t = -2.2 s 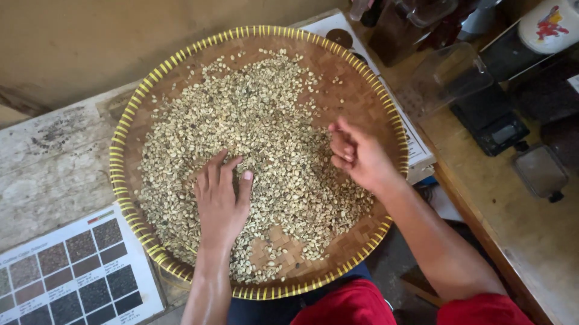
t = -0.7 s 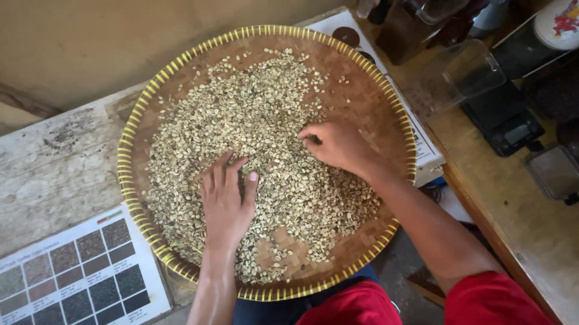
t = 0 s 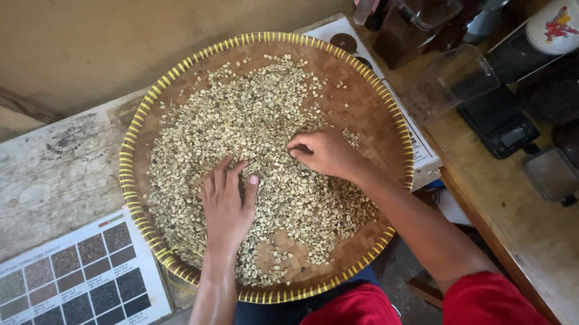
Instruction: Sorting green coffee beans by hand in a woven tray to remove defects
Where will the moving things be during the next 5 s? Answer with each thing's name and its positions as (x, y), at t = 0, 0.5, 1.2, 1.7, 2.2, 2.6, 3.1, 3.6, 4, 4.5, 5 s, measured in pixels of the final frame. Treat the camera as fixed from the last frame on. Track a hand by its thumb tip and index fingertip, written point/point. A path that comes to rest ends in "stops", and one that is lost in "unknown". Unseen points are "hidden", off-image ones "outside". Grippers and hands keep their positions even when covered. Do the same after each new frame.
right hand: (296, 156)/(289, 151) (307, 142)/(301, 139) (309, 139)/(303, 139) (310, 157)/(306, 152) (317, 147)/(309, 142) (318, 144)/(310, 136) (312, 148)/(307, 137) (312, 149)/(306, 144) (299, 150)/(297, 150) (435, 65)/(424, 68) (473, 64)/(465, 52)

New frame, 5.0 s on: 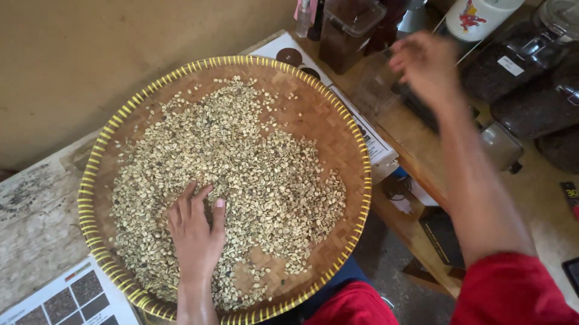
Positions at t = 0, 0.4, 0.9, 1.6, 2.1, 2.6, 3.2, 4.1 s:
left hand: (220, 203)/(210, 187) (221, 201)/(211, 187) (181, 212)/(185, 187) (105, 261)/(120, 224) (122, 226)/(132, 210) (77, 254)/(110, 211) outside/(51, 197) (166, 213)/(151, 196)
right hand: (402, 61)/(393, 51) (270, 177)/(271, 148) (248, 278)/(218, 249) (236, 308)/(199, 296) (226, 274)/(200, 261) (211, 260)/(194, 251) (201, 285)/(167, 281) (247, 230)/(235, 228)

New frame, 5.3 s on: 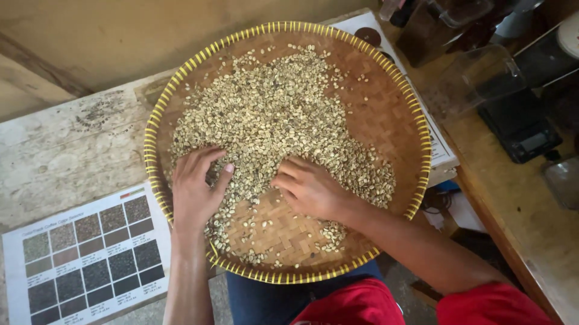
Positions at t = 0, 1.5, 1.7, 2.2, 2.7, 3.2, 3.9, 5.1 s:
left hand: (232, 165)/(226, 152) (241, 172)/(228, 147) (241, 172)/(229, 148) (242, 171)/(228, 147) (240, 171)/(228, 147) (240, 171)/(228, 146) (172, 174)/(186, 141) (187, 165)/(199, 141)
right hand: (282, 187)/(278, 187) (271, 199)/(274, 199) (269, 196)/(270, 194) (272, 197)/(275, 195) (269, 196)/(270, 192) (270, 177)/(263, 182) (258, 191)/(256, 185) (259, 212)/(260, 213)

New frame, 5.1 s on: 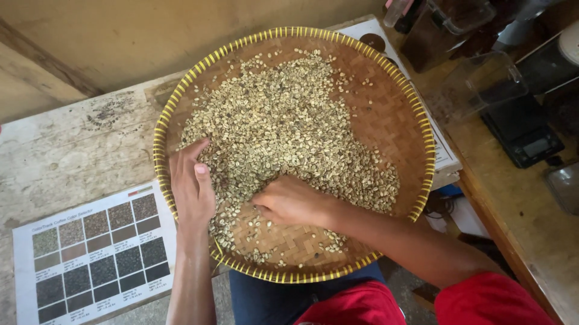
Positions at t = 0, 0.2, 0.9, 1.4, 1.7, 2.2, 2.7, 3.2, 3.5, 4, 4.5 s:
left hand: (197, 163)/(208, 141) (197, 162)/(209, 140) (199, 162)/(209, 141) (202, 162)/(211, 143) (238, 162)/(225, 145) (226, 163)/(227, 153) (221, 159)/(224, 152) (222, 157)/(223, 148) (211, 159)/(224, 150) stops
right hand: (265, 212)/(265, 213) (262, 208)/(262, 213) (280, 169)/(280, 175) (257, 191)/(259, 200) (276, 181)/(274, 176) (275, 178)/(262, 178) (266, 197)/(255, 199) (279, 190)/(268, 186) (263, 206)/(254, 204) (262, 206)/(253, 208) (258, 200)/(252, 207)

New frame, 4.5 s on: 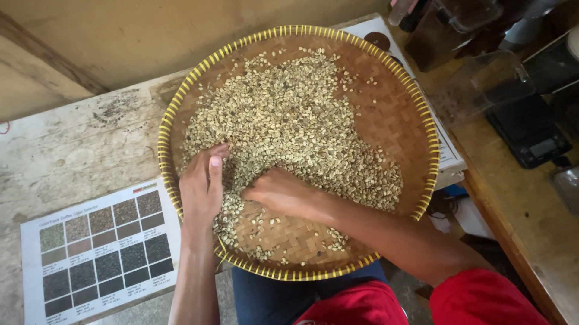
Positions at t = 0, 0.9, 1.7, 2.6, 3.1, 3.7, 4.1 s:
left hand: (215, 157)/(227, 148) (214, 157)/(226, 148) (215, 161)/(224, 148) (215, 159)/(226, 151) (231, 159)/(224, 138) (248, 170)/(240, 150) (243, 170)/(240, 157)
right hand: (260, 199)/(254, 205) (279, 150)/(282, 161) (486, 62)/(470, 81) (448, 55)/(440, 68) (276, 130)/(280, 104) (315, 233)/(296, 201) (311, 139)/(311, 113)

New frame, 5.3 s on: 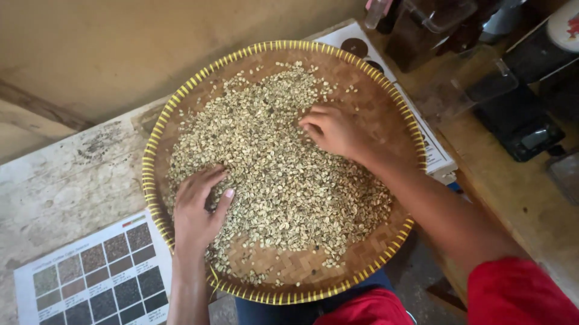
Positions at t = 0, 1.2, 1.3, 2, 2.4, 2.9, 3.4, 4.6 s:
right hand: (306, 128)/(303, 129) (324, 109)/(320, 109) (337, 110)/(329, 108) (340, 102)/(308, 90) (357, 118)/(340, 123) (315, 199)/(314, 196) (312, 186)/(308, 187) (339, 158)/(321, 154)

